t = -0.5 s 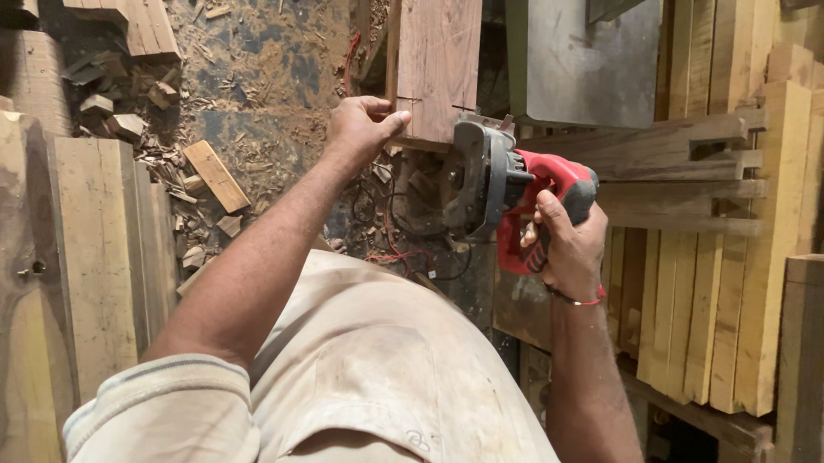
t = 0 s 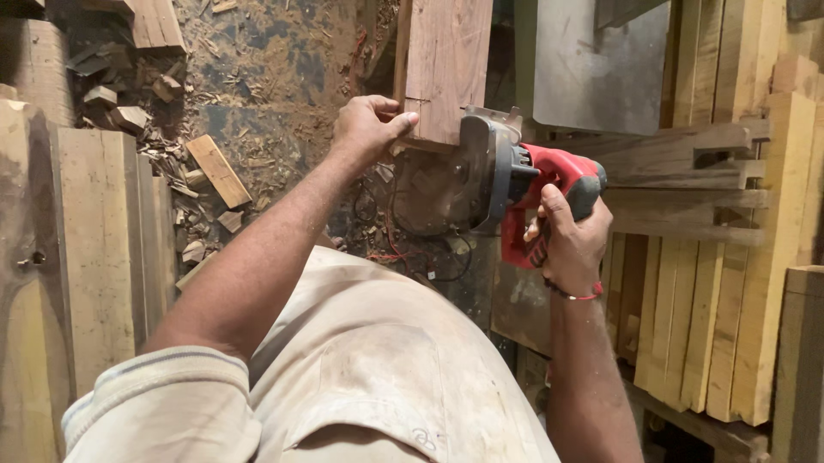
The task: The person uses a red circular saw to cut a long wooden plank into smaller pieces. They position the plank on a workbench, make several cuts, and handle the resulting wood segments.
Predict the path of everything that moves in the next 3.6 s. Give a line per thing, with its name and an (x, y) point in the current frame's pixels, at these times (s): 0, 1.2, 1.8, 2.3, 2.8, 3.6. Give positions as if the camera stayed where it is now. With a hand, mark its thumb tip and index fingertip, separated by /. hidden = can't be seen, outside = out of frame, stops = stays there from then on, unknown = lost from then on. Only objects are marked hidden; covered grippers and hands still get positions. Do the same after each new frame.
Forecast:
red circular saw: (525, 181) (536, 187) (518, 163) (512, 151) (510, 133) (555, 259)
left hand: (413, 119)/(396, 107) (395, 105)/(390, 112) (389, 84)/(383, 87) (381, 85)/(375, 87) (381, 80)/(377, 84) (369, 138)/(365, 145)
right hand: (548, 187)/(552, 180) (574, 177)/(561, 161) (550, 159)/(540, 153) (538, 148)/(533, 140) (535, 123)/(531, 119) (611, 275)/(597, 276)

